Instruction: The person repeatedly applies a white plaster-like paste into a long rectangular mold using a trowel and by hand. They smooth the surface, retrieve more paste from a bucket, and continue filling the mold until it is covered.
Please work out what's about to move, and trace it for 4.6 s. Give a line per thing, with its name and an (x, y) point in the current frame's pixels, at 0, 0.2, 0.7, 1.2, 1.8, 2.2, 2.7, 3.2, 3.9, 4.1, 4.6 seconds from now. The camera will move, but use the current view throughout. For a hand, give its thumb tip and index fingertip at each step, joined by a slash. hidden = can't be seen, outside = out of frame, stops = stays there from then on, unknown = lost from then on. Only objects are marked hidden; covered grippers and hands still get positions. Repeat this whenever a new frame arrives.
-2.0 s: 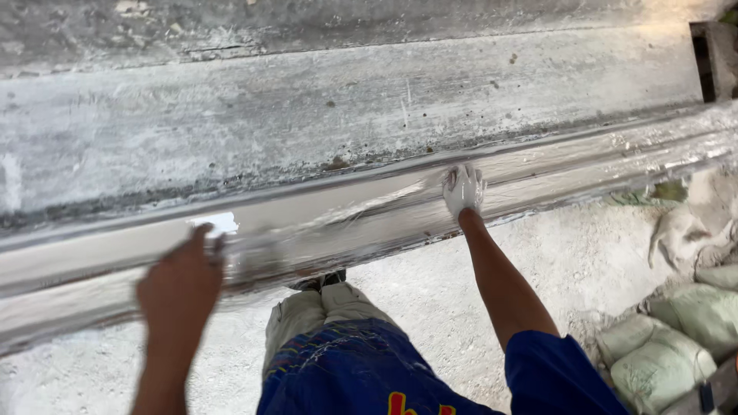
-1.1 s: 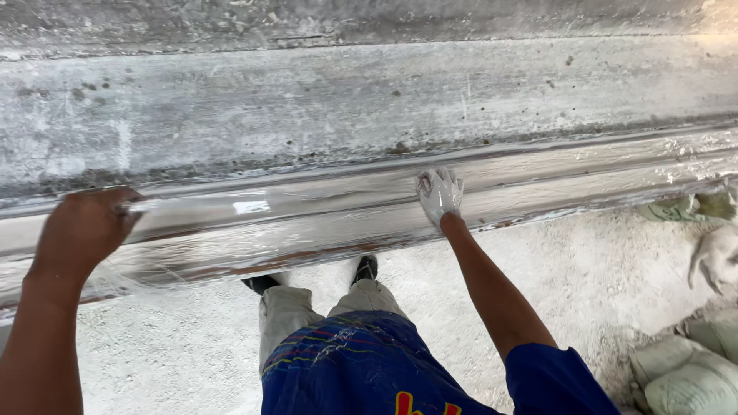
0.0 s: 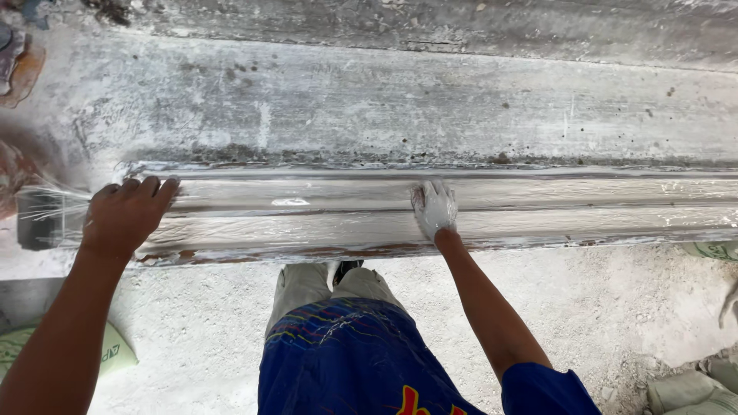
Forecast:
gray plastic scoop: (40, 219) (40, 219) (40, 219) (40, 219) (40, 219) (40, 219) (40, 219) (40, 219) outside outside outside
bundle of white fiber strands: (202, 221) (195, 226) (178, 224) (162, 223) (156, 218) (130, 221) (132, 226) (59, 239) stops
left hand: (166, 198)/(168, 184) (166, 205)/(165, 187) (152, 204)/(155, 196) (134, 212)/(142, 199) (132, 197)/(142, 182) (127, 200)/(127, 182) (147, 225)/(148, 217) (42, 253)/(26, 245) outside outside outside
right hand: (418, 202)/(422, 187) (397, 203)/(398, 191) (342, 199)/(342, 189) (301, 201)/(296, 187) (240, 206)/(231, 199) (207, 207)/(201, 203) (188, 203)/(181, 195) (139, 201)/(128, 189) (175, 193)/(178, 181) (167, 191)/(170, 183) (151, 209)/(157, 199)

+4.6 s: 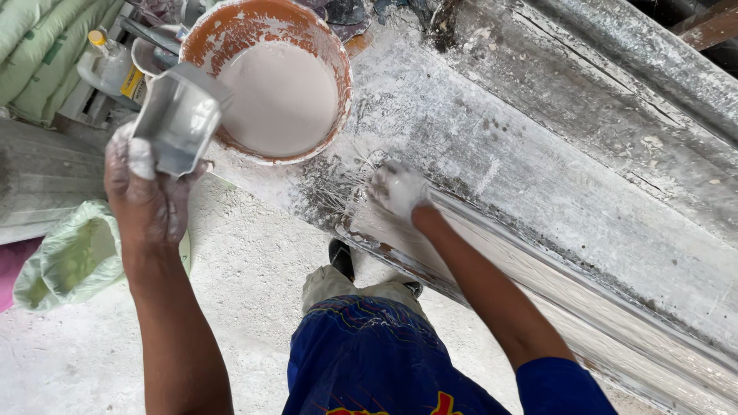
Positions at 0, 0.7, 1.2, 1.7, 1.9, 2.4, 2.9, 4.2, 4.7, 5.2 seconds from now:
gray plastic scoop: (179, 120) (278, 91) (288, 106) (308, 95) (333, 102) (431, 203) (396, 198) (589, 274) (706, 351) outside
left hand: (141, 145)/(144, 127) (268, 92)/(250, 63) (292, 115)/(286, 95) (282, 94)/(286, 83) (302, 104)/(307, 88) (406, 195)/(409, 183) (369, 194)/(373, 179) (583, 264)/(581, 244) (697, 342)/(698, 322) outside
right hand: (376, 191)/(383, 186) (398, 133)/(400, 131) (458, 210)/(460, 207) (495, 239)/(494, 235) (504, 251)/(502, 247) (517, 272)/(515, 270) (508, 274)/(523, 259) (608, 362)/(614, 353) outside outside

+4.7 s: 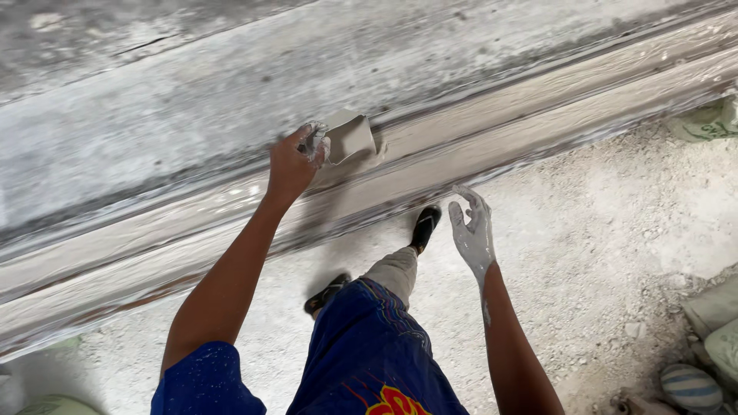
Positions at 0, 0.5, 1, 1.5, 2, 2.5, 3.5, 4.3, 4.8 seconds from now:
gray plastic scoop: (347, 138) (510, 82) outside outside outside outside (443, 49) (145, 167) outside
left hand: (323, 144)/(310, 123) (497, 90)/(486, 73) (614, 5)/outside outside outside outside (461, 60)/(439, 50) (162, 178)/(132, 173) outside
right hand: (450, 202)/(456, 188) (616, 124)/(614, 116) (701, 43)/(699, 25) (715, 4)/outside outside outside (527, 43)/(517, 25) (218, 151)/(206, 141) (99, 197)/(98, 184)

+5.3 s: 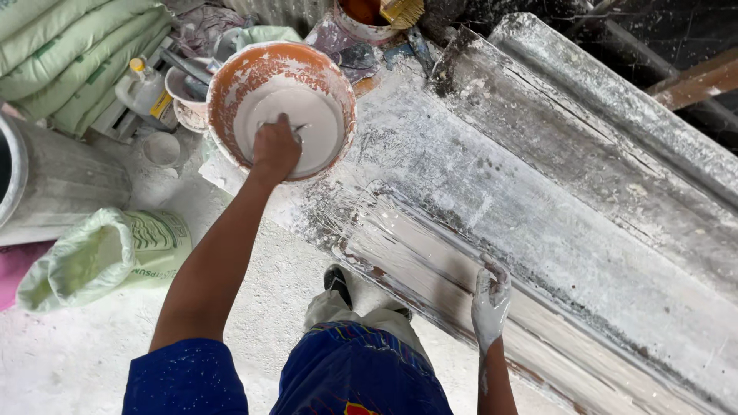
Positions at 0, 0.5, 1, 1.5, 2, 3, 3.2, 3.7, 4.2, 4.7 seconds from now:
gray plastic scoop: (288, 130) (313, 103) (388, 173) (378, 223) (382, 226) (528, 298) (570, 322) (679, 403) outside outside
left hand: (290, 131)/(283, 118) (293, 102)/(303, 95) (361, 173)/(364, 168) (359, 228)/(357, 217) (361, 230)/(362, 217) (512, 292)/(515, 271) (556, 314)/(559, 293) (663, 395)/(671, 377) outside outside
right hand: (482, 271)/(484, 262) (506, 285)/(505, 281) (541, 347)/(543, 339) (535, 367)/(536, 357) (506, 328)/(517, 313) (552, 363)/(562, 349) (592, 398)/(604, 384) outside outside outside

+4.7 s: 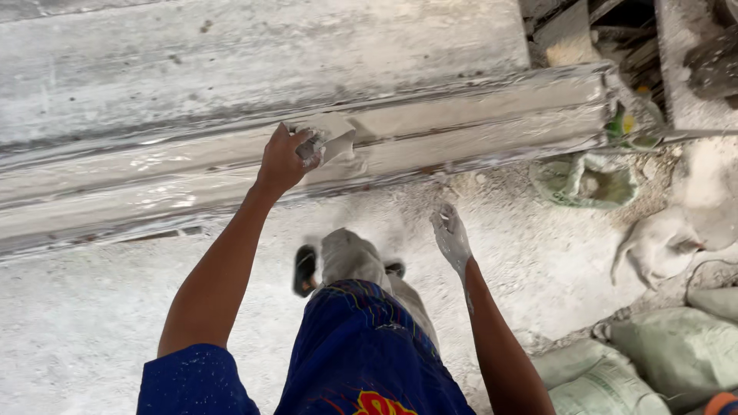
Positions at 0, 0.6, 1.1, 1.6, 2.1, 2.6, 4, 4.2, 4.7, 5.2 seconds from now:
gray plastic scoop: (332, 144) (441, 136) (510, 136) (535, 114) (414, 133) (370, 104) outside outside outside outside
left hand: (321, 156)/(312, 130) (467, 139)/(462, 117) (567, 124)/(557, 104) (598, 104)/(589, 81) (488, 121)/(472, 113) (421, 94)/(399, 82) outside outside outside outside
right hand: (434, 213)/(438, 199) (579, 165)/(571, 162) (594, 143)/(578, 143) (596, 99)/(601, 109) (637, 37)/(636, 34) (551, 57)/(548, 42) (24, 164)/(13, 148) outside outside outside

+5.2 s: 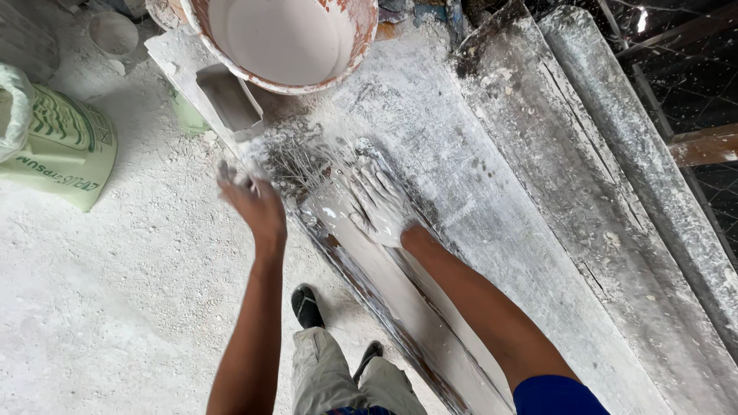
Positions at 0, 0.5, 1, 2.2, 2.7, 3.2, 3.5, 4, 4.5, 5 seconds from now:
left hand: (256, 176)/(222, 164) (372, 362)/(339, 346) outside outside outside outside outside outside outside outside
right hand: (355, 215)/(353, 178) (427, 306)/(427, 273) outside outside outside outside outside outside outside outside

